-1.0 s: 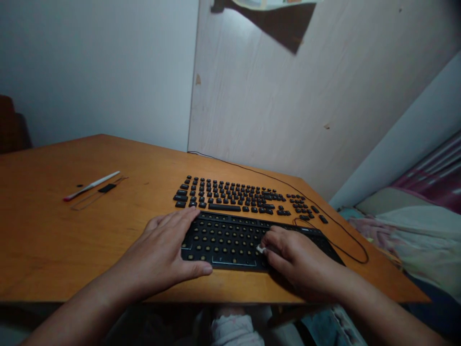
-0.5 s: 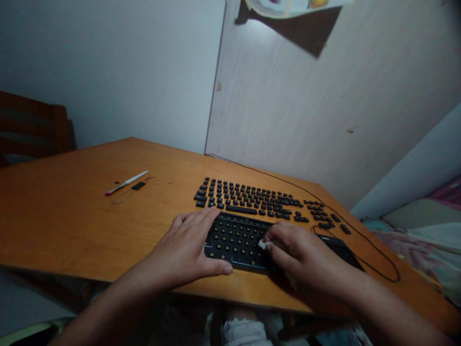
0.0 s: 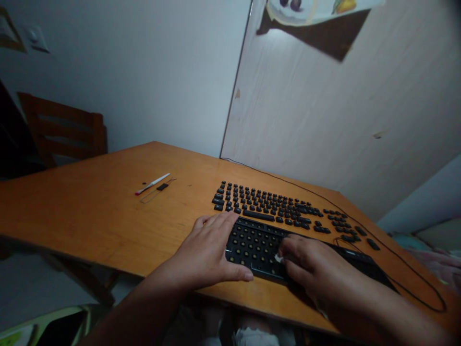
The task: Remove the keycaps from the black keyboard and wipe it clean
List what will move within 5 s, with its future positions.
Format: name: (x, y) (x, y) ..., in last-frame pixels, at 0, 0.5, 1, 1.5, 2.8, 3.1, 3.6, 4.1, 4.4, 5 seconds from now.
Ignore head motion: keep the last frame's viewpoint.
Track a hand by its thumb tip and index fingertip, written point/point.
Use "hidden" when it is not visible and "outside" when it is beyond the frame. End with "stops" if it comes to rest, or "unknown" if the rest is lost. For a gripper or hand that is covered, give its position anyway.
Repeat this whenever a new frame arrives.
crumpled white cleaning wipe: (279, 258) (236, 248) (250, 249) (222, 254) (251, 264) (254, 264) (258, 264) (278, 270) (300, 277) (291, 272)
left hand: (252, 280)/(242, 219) (247, 281)/(236, 216) (240, 287)/(231, 217) (228, 272)/(226, 233) (220, 267)/(226, 233) (217, 265)/(222, 230) (217, 262)/(221, 229) (217, 263)/(221, 229) (219, 264)/(222, 229) (223, 265)/(222, 230)
right hand: (288, 263)/(285, 264) (247, 250)/(245, 251) (261, 253)/(254, 253) (233, 257)/(231, 259) (266, 283)/(250, 277) (267, 284)/(252, 272) (273, 284)/(256, 274) (293, 291)/(279, 282) (317, 292)/(304, 289) (304, 281)/(302, 288)

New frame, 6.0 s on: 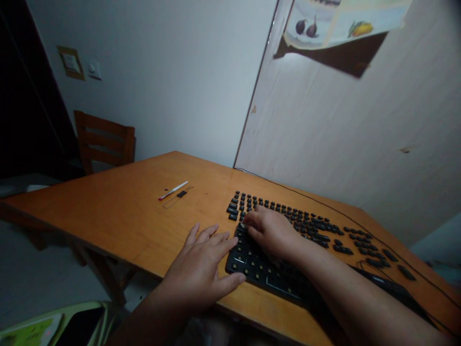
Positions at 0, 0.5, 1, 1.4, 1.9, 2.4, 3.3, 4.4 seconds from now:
crumpled white cleaning wipe: hidden hidden hidden (247, 239) (270, 248) (296, 257) (354, 279) (214, 297)
left hand: (241, 279)/(238, 242) (241, 279)/(238, 243) (242, 280)/(239, 242) (241, 278)/(238, 242) (241, 277)/(237, 242) (239, 276)/(236, 240) (237, 273)/(236, 239) (201, 307)/(219, 277)
right hand: (251, 228)/(248, 227) (275, 239)/(269, 241) (248, 240)/(245, 242) (258, 249)/(253, 250) (280, 255)/(277, 258) (308, 265)/(300, 267) (362, 282)/(352, 284) (207, 329)/(206, 275)

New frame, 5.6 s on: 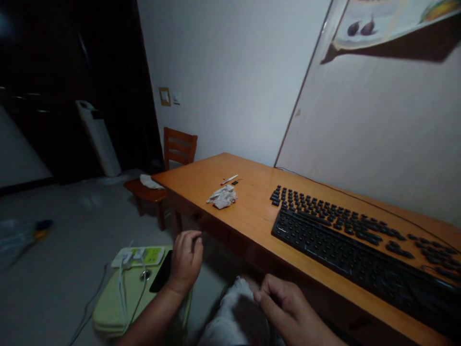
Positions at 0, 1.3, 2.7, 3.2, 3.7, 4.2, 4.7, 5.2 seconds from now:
black smartphone: (163, 272) (184, 279) (232, 265) (233, 260) (233, 260) (236, 260) stops
left hand: (199, 242)/(200, 235) (184, 273)/(188, 281) (230, 285)/(228, 266) (224, 271)/(225, 260) (226, 268)/(227, 261) (231, 267)/(231, 260) stops
right hand: (259, 295)/(269, 313) (219, 299)/(220, 308) (248, 271)/(234, 269) (235, 286)/(238, 275) (251, 264)/(246, 281) (254, 268)/(241, 272) (244, 289)/(239, 275) (248, 280)/(243, 268)

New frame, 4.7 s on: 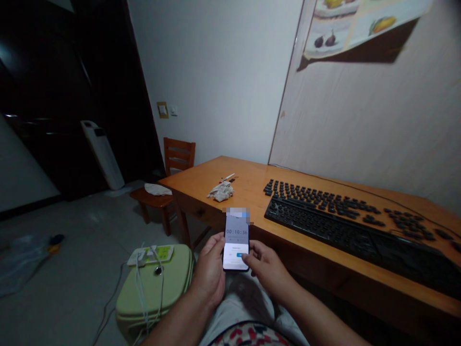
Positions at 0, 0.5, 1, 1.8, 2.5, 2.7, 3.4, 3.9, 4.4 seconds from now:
black smartphone: (236, 241) (238, 243) (246, 246) (242, 247) (243, 246) (243, 246) (241, 244) stops
left hand: (230, 238)/(230, 234) (232, 239)/(231, 235) (235, 245)/(237, 242) (234, 241)/(234, 239) (235, 242)/(235, 238) stops
right hand: (242, 257)/(238, 249) (245, 250)/(241, 243) (248, 229)/(256, 216) (253, 241)/(247, 240) (251, 248)/(246, 248) (251, 249)/(246, 248) (251, 258)/(242, 254) stops

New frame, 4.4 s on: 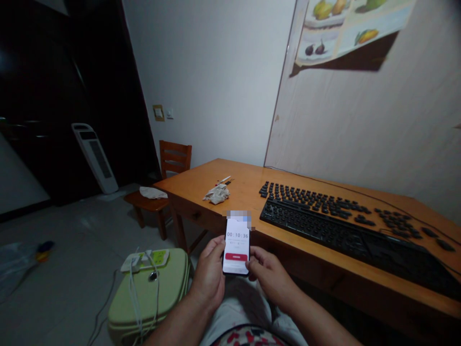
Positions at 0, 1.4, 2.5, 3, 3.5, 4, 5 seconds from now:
right hand: (245, 263)/(238, 255) (247, 266)/(239, 255) (249, 276)/(239, 260) (247, 267)/(241, 259) (249, 267)/(243, 259) stops

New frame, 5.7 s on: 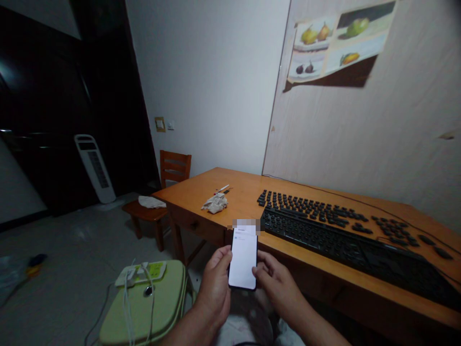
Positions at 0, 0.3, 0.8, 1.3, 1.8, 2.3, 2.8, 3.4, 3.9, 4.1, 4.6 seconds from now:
black smartphone: (243, 257) (251, 265) (257, 268) (259, 269) (262, 268) (256, 265) (256, 265) (258, 268) (253, 262) (253, 262) (257, 251)
left hand: (237, 251)/(236, 247) (242, 258)/(244, 253) (247, 261)/(249, 256) (248, 263)/(250, 257) (252, 266)/(252, 261) (249, 261)/(247, 255) (247, 260)/(248, 256) (250, 262)/(249, 258) (247, 257)/(245, 253) (247, 256)/(246, 253) (248, 245)/(248, 241)
right hand: (253, 269)/(249, 254) (265, 248)/(269, 230) (267, 249)/(269, 231) (264, 252)/(271, 233) (260, 251)/(273, 233) (263, 259)/(263, 242) (262, 263)/(260, 249) (264, 260)/(261, 254) (261, 269)/(255, 264) (260, 267)/(256, 264) (262, 259)/(258, 253)

